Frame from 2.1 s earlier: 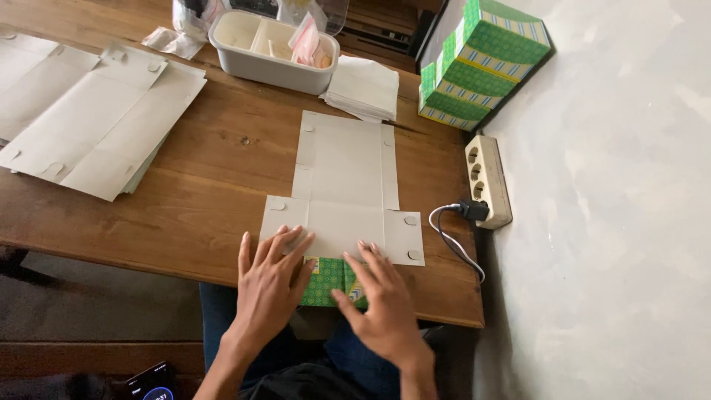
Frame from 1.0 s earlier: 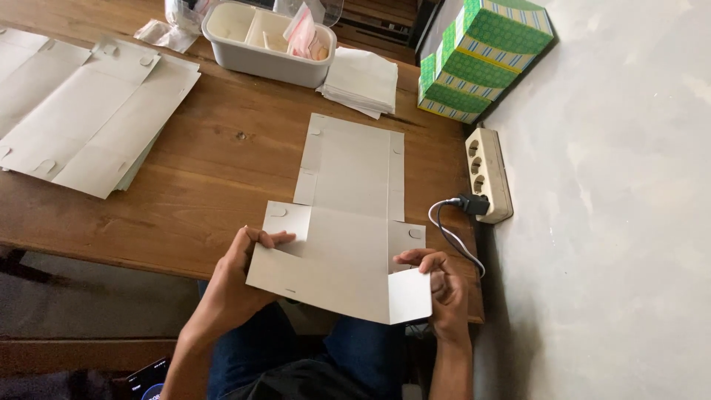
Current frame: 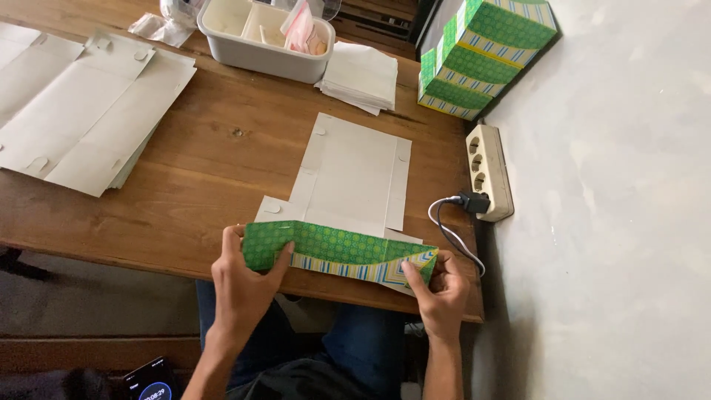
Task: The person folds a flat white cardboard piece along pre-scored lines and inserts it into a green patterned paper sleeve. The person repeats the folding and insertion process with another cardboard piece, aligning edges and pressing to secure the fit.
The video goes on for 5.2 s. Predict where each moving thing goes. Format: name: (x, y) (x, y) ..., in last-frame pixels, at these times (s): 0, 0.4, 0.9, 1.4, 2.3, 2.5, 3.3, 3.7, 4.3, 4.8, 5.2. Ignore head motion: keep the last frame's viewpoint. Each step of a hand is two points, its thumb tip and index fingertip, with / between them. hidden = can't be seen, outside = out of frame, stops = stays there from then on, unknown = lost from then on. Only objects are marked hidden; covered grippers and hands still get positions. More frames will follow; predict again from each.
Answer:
left hand: (290, 247)/(256, 237) (289, 253)/(285, 243) (321, 276)/(306, 240) (359, 316)/(336, 247) (359, 324)/(363, 265) (359, 323)/(361, 266) (353, 327)/(363, 267) stops
right hand: (406, 266)/(417, 263) (394, 263)/(415, 249) (382, 276)/(390, 240) (368, 272)/(368, 235) (379, 264)/(407, 230) (383, 252)/(414, 224) (380, 278)/(401, 244) (381, 286)/(398, 254) (381, 247)/(406, 219) (379, 262)/(387, 229) (382, 286)/(389, 253)

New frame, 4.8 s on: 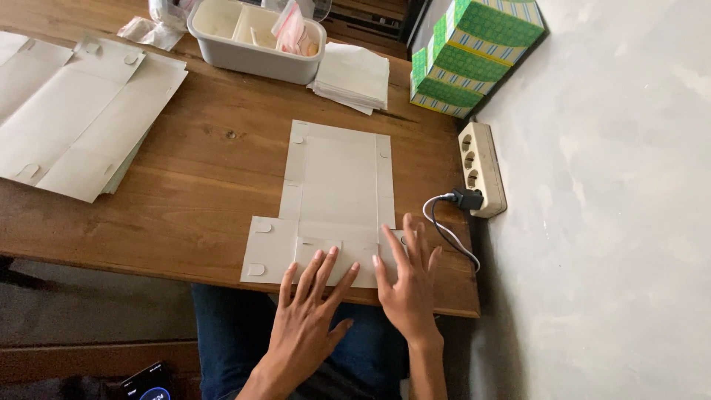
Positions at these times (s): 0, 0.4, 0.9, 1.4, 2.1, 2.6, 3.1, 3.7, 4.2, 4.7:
left hand: (348, 322)/(359, 266) (349, 323)/(358, 267) (349, 319)/(360, 266) (345, 320)/(359, 267) (344, 319)/(359, 266) (344, 321)/(358, 267) (345, 323)/(356, 267) (349, 315)/(358, 266) (342, 321)/(356, 268) (327, 315)/(337, 257)
right hand: (375, 259)/(383, 227) (379, 283)/(385, 250) (375, 307)/(376, 273) (364, 270)/(370, 238) (364, 306)/(371, 271) (362, 277)/(368, 246) (361, 268)/(368, 235) (358, 309)/(372, 272) (359, 270)/(369, 239) (331, 296)/(339, 256)

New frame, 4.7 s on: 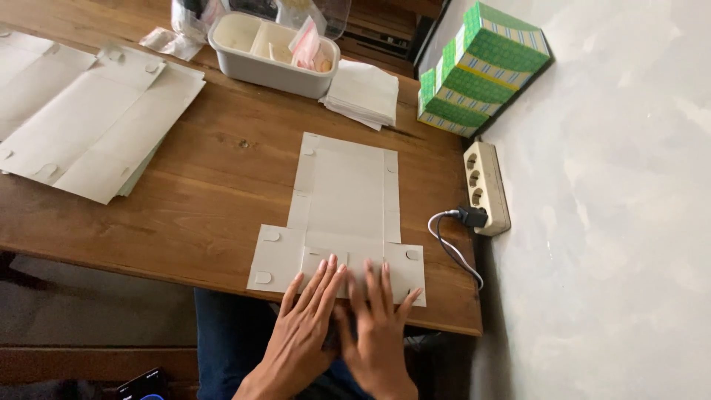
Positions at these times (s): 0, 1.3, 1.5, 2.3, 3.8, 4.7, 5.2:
left hand: (331, 327)/(344, 269) (309, 284)/(309, 242) (313, 294)/(308, 249) (321, 305)/(309, 265) (325, 292)/(310, 248) (322, 284)/(309, 249) (320, 319)/(309, 277)
right hand: (336, 308)/(346, 269) (319, 317)/(324, 274) stops

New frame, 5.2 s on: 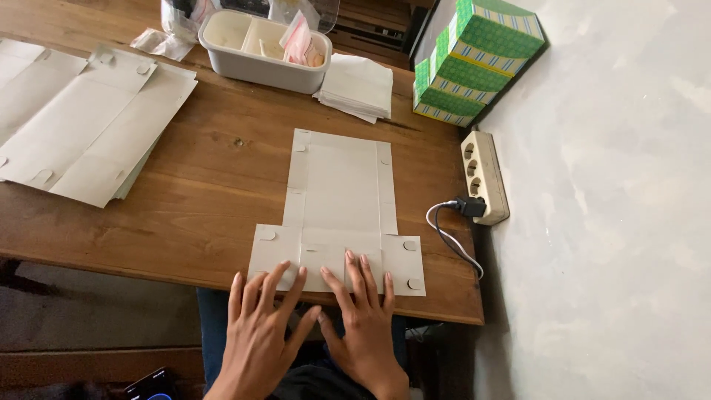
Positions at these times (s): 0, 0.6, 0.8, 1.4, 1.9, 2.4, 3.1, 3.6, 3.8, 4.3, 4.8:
left hand: (317, 313)/(305, 271) (318, 307)/(306, 267) (316, 290)/(305, 253) (316, 303)/(305, 261) (317, 313)/(306, 270) (320, 283)/(304, 247) (322, 288)/(296, 255) (288, 296)/(293, 281) (271, 307)/(284, 302) (285, 295)/(294, 259) (280, 308)/(296, 263)
right hand: (317, 310)/(321, 271) (317, 309)/(320, 270) (317, 309)/(321, 270) (317, 310)/(321, 270) (316, 310)/(320, 270) (318, 310)/(322, 270) (349, 290)/(366, 251) (404, 288)/(407, 268) (429, 299)/(428, 291) (404, 258)/(421, 227) (435, 346)/(446, 340)

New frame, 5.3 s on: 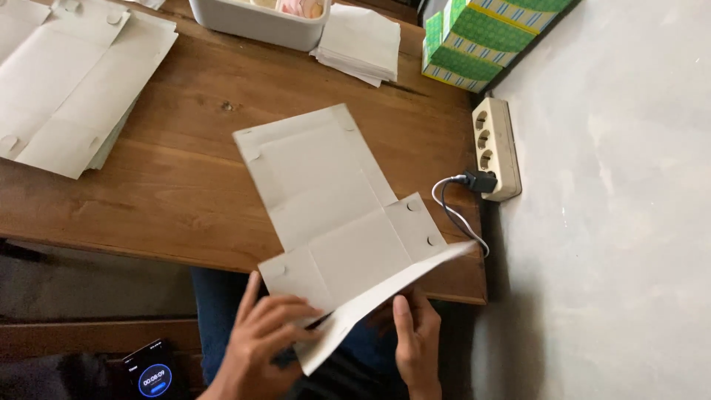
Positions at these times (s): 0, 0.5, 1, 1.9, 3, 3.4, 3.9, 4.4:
white and green patterned cardboard box blank: (339, 230) (320, 236) (334, 246) (334, 228) (315, 230) stops
left hand: (309, 344)/(318, 339) (352, 366)/(349, 349) (313, 303)/(313, 245) (323, 251)/(344, 242) (351, 259)/(339, 204) stops
right hand: (402, 297)/(395, 268) (415, 282)/(402, 294) (452, 255)/(444, 267) (359, 199)/(345, 220) (362, 294)/(363, 259) (358, 263)/(362, 228) (361, 205)/(365, 173) (357, 261)/(367, 223)

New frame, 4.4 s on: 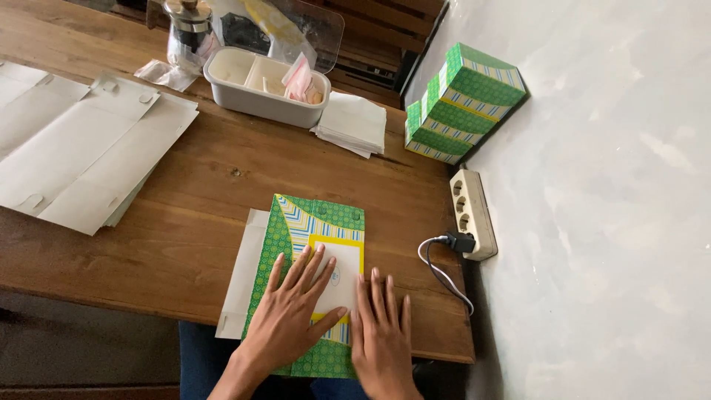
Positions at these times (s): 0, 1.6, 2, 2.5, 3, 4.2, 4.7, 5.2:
white and green patterned cardboard box blank: (309, 283) (308, 282) (308, 284) (307, 279) (314, 274) (304, 298) (306, 284) (307, 284)
right hand: (351, 313)/(360, 277) (353, 295)/(362, 260) (356, 327)/(360, 293) (354, 286)/(356, 268) (360, 281)/(363, 254) (360, 271)/(370, 239) (343, 338)/(354, 301) (353, 315)/(357, 281)

